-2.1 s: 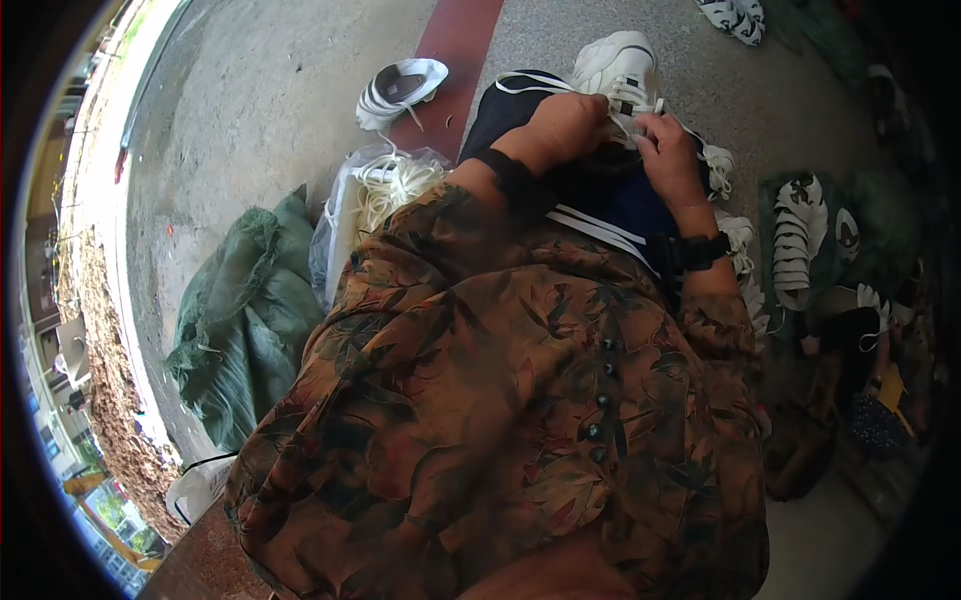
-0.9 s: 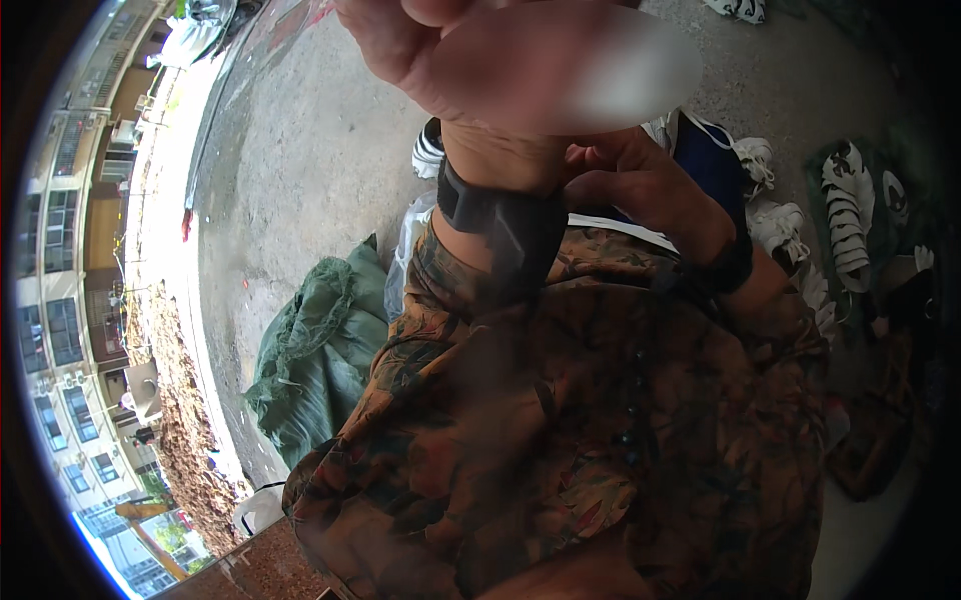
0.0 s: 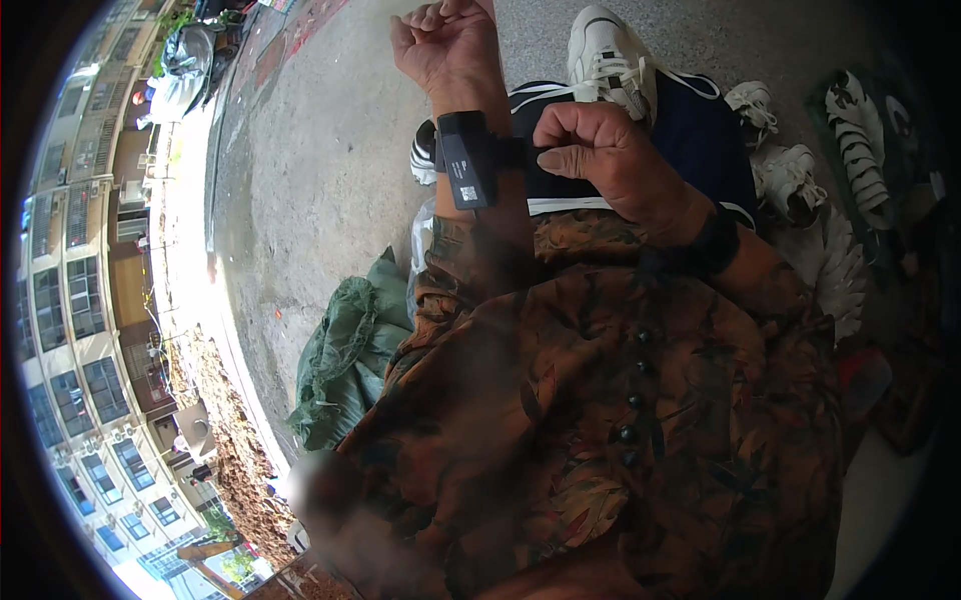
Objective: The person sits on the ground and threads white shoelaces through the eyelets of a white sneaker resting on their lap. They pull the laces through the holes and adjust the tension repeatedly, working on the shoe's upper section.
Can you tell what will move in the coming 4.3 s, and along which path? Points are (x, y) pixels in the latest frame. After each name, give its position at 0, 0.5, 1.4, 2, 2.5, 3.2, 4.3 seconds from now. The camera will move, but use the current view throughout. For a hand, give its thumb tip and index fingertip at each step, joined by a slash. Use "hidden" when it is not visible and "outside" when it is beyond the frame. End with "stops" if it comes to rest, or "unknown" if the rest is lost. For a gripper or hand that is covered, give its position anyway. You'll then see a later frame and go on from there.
left hand: (391, 16)/(401, 21) (425, 38)/(436, 41) (461, 42)/(475, 52) (465, 46)/(475, 54) (467, 49)/(479, 59) (470, 53)/(482, 61) (465, 29)/(473, 42)
right hand: (542, 166)/(542, 161) (535, 157)/(538, 153) (548, 152)/(558, 145) (549, 159)/(554, 152) (541, 158)/(548, 146) (538, 164)/(546, 151) (530, 156)/(524, 151)

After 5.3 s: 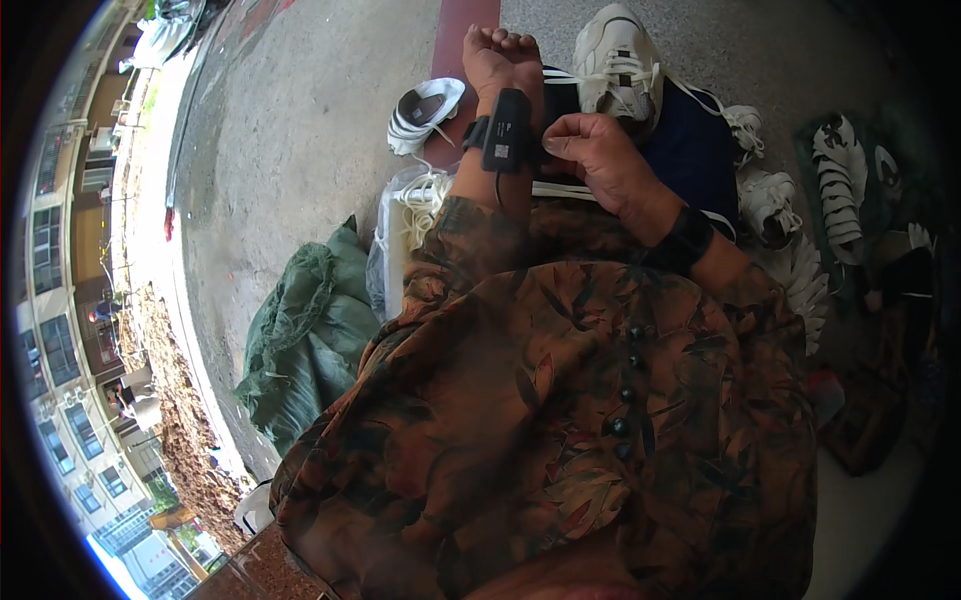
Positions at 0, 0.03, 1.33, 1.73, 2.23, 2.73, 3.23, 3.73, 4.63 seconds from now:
left hand: (473, 24)/(483, 34) (473, 24)/(484, 34) (473, 14)/(480, 24) outside (486, 18)/(500, 36) (588, 21)/(572, 26) outside outside (603, 45)/(586, 53)
right hand: (542, 137)/(544, 142) (542, 138)/(543, 142) (539, 143)/(544, 145) (525, 144)/(507, 149) (572, 106)/(577, 133) (588, 83)/(612, 99) (541, 126)/(533, 105) (562, 130)/(553, 106) (568, 163)/(555, 137)

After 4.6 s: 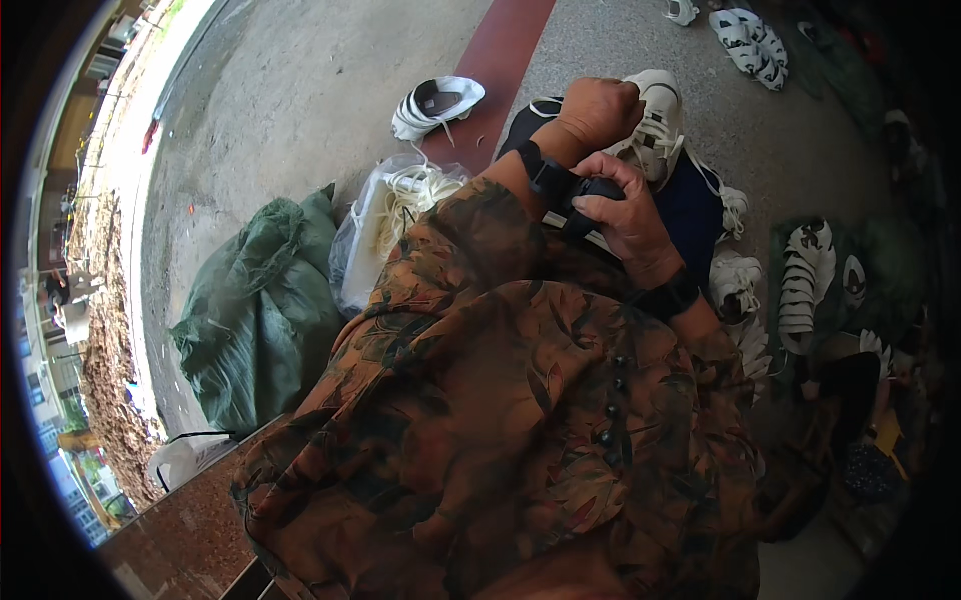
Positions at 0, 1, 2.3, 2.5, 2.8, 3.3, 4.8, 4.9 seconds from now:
white shoelace: (653, 133) (653, 133) (652, 136) (671, 146) (649, 140) stops
left hand: (641, 103)/(623, 104) (625, 76)/(619, 89) (646, 121)/(644, 129) (673, 163)/(673, 157) (664, 303)/(698, 270) (672, 296)/(689, 282) (671, 298)/(676, 291) (672, 299)/(678, 294)
right hand: (585, 201)/(581, 174) (589, 185)/(585, 170) (609, 216)/(610, 212) (607, 230)/(605, 227) unknown

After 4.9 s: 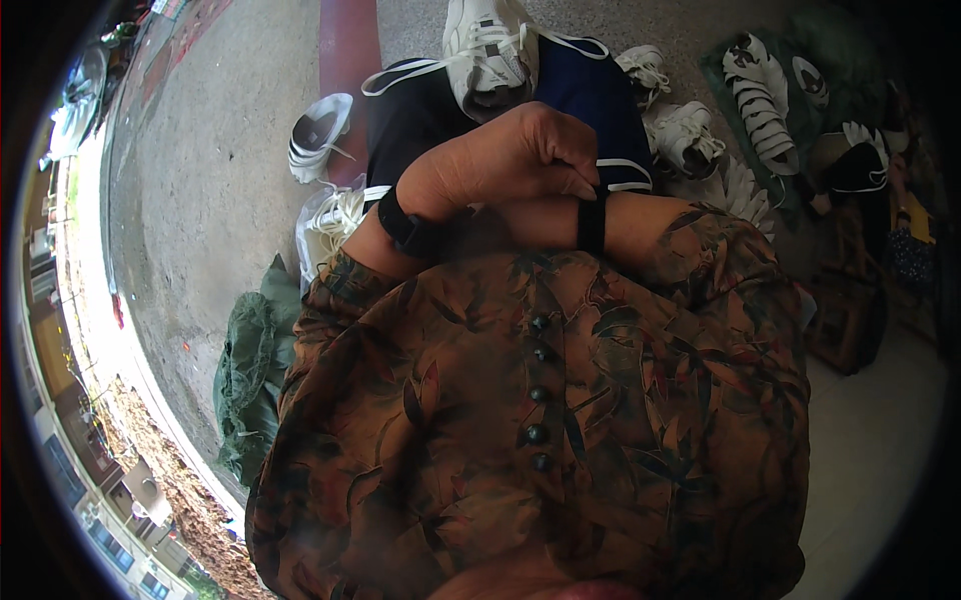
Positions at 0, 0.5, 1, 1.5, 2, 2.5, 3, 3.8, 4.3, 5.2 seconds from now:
white sneaker: (491, 54) (491, 54) (491, 54) (491, 54) (491, 54) (491, 54) (491, 54) (491, 54) (491, 54) (486, 35)
left hand: (586, 196)/(591, 186) (576, 193)/(608, 189) (493, 85)/(507, 78) (584, 131)/(592, 96) (561, 117)/(574, 95) (599, 154)/(611, 141) (546, 117)/(567, 96) (581, 131)/(583, 110) (442, 61)/(445, 64) (474, 72)/(460, 57)

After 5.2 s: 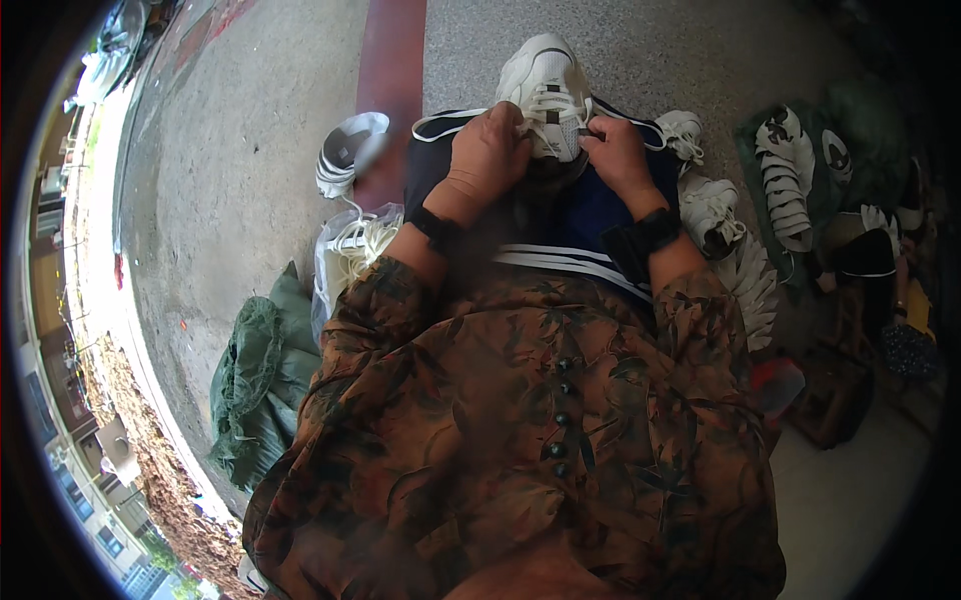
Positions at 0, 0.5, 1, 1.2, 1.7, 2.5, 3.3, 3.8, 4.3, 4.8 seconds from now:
left hand: (527, 142)/(516, 123) (570, 142)/(561, 136) (508, 172)/(505, 173) (523, 179)/(518, 177) (508, 136)/(506, 137) (468, 155)/(472, 125) (453, 143)/(451, 152) (384, 196)/(381, 200) (343, 144)/(356, 143) (439, 118)/(449, 119)
right hand: (582, 139)/(591, 139) (577, 150)/(587, 147) (555, 138)/(569, 138) (536, 131)/(539, 128) (604, 124)/(600, 121) (680, 192)/(680, 192) (703, 196)/(707, 195) (618, 150)/(617, 147) (595, 122)/(593, 123) (578, 129)/(585, 134)

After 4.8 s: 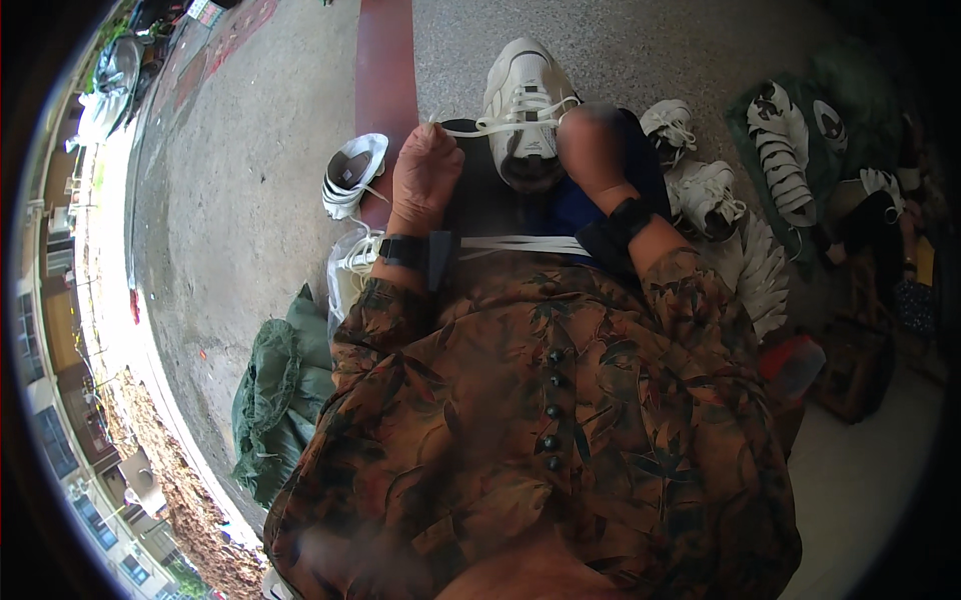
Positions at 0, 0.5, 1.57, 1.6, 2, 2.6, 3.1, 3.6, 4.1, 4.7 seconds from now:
white shoelace: (527, 123) (523, 123) (537, 112) (533, 114) (545, 114) (548, 111) (546, 114) (524, 125) stops
left hand: (428, 128)/(438, 129) (499, 135)/(501, 141) (488, 130)/(490, 134) (484, 131)/(485, 134) (494, 128)/(490, 135) (501, 141)/(495, 137) (489, 141)/(489, 132) (436, 88)/(438, 94) (489, 117)/(483, 116) (476, 125)/(475, 128)
right hand: (563, 126)/(570, 130) (560, 134)/(574, 136) (515, 153)/(508, 135) (513, 153)/(506, 133) (509, 147)/(499, 143) (499, 136)/(499, 136) (525, 179)/(534, 186) (489, 200)/(487, 197) (461, 223)/(453, 226) (557, 179)/(556, 166)

